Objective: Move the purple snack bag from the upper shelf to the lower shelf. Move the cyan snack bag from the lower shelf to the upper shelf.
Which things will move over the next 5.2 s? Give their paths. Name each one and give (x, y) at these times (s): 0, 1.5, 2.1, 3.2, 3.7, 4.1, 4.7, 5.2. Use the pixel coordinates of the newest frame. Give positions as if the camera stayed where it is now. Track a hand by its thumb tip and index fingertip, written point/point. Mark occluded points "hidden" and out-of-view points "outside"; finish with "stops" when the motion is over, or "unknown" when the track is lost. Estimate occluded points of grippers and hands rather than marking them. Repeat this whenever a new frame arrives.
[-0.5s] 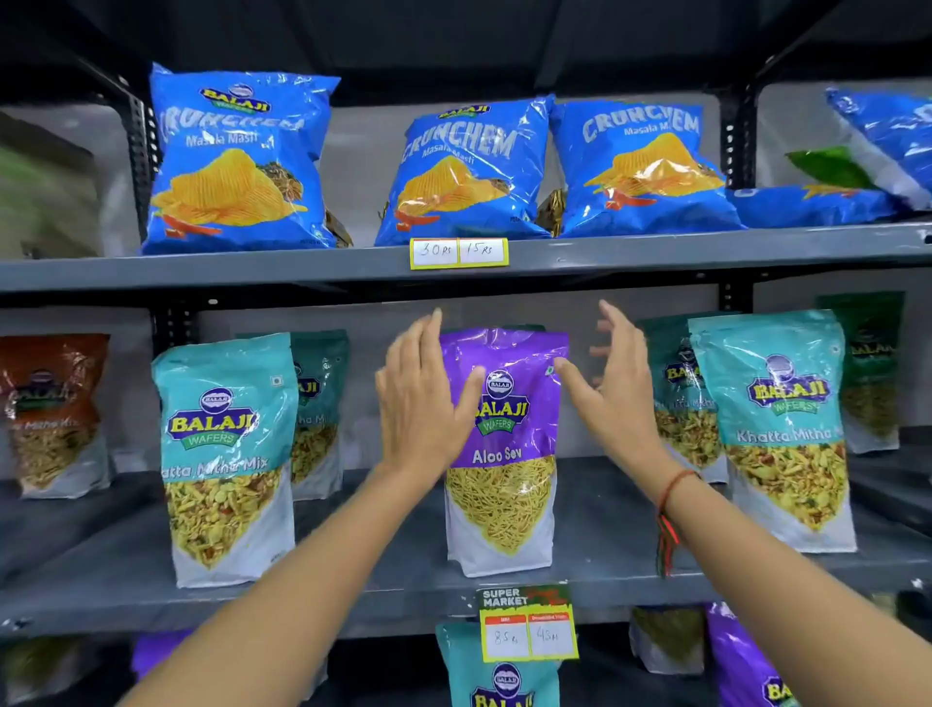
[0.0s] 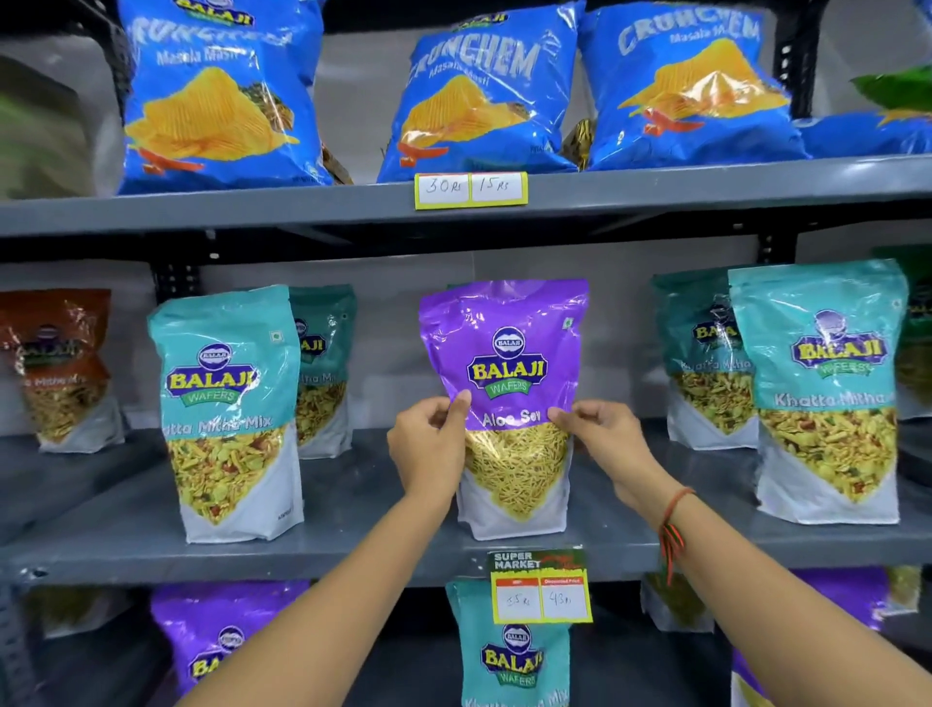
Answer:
purple Balaji Aloo Sev snack bag: (510, 408) (360, 686) (368, 680) stops
cyan Balaji Khatta Mitha snack bag: (511, 665) (511, 665) (511, 665) (499, 459) (478, 411) (478, 411) (520, 403) (524, 395)
left hand: (466, 389)/(465, 423) (323, 695)/outside (477, 674)/(465, 678) (423, 441)/(426, 470) (425, 386)/(429, 394) (451, 527)/(437, 483) (502, 514)/(480, 477) (436, 503)/(417, 473)
right hand: (548, 415)/(549, 426) (405, 690)/outside (555, 670)/(577, 660) (561, 441)/(561, 474) (524, 390)/(525, 411) (503, 525)/(510, 468) (548, 517)/(546, 468) (575, 486)/(606, 459)

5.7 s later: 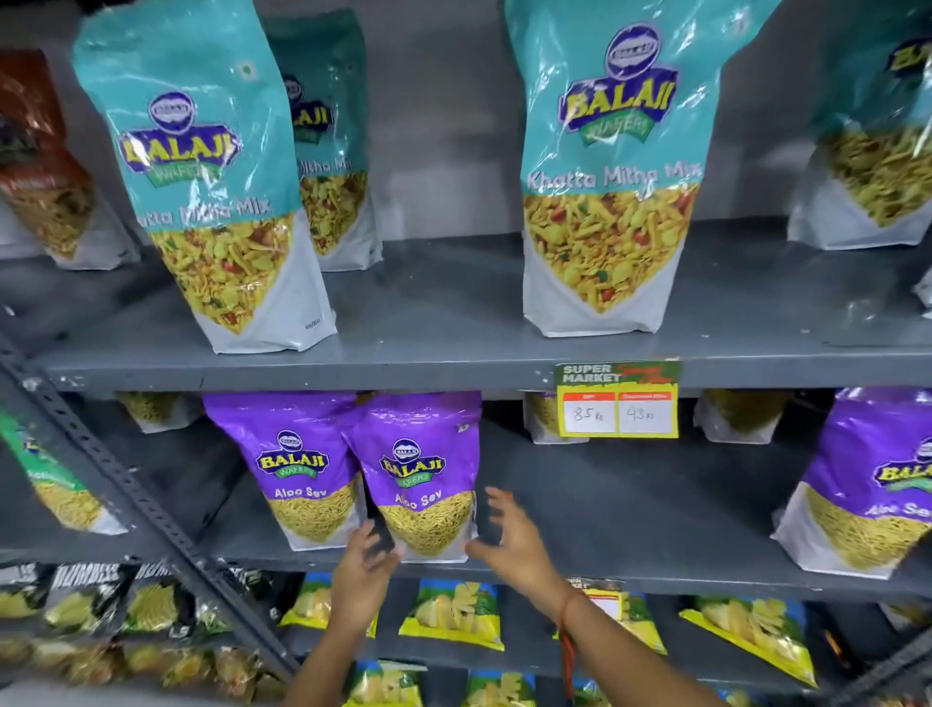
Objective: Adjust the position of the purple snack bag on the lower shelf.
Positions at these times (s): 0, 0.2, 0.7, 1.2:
purple Balaji Aloo Sev snack bag: (419, 477) (420, 474) (517, 470) (566, 474)
left hand: (398, 558)/(376, 529) (408, 545)/(394, 517) (500, 536)/(484, 513) (538, 535)/(512, 507)
right hand: (463, 550)/(482, 496) (450, 558)/(462, 518) (541, 544)/(551, 512) (580, 544)/(600, 509)

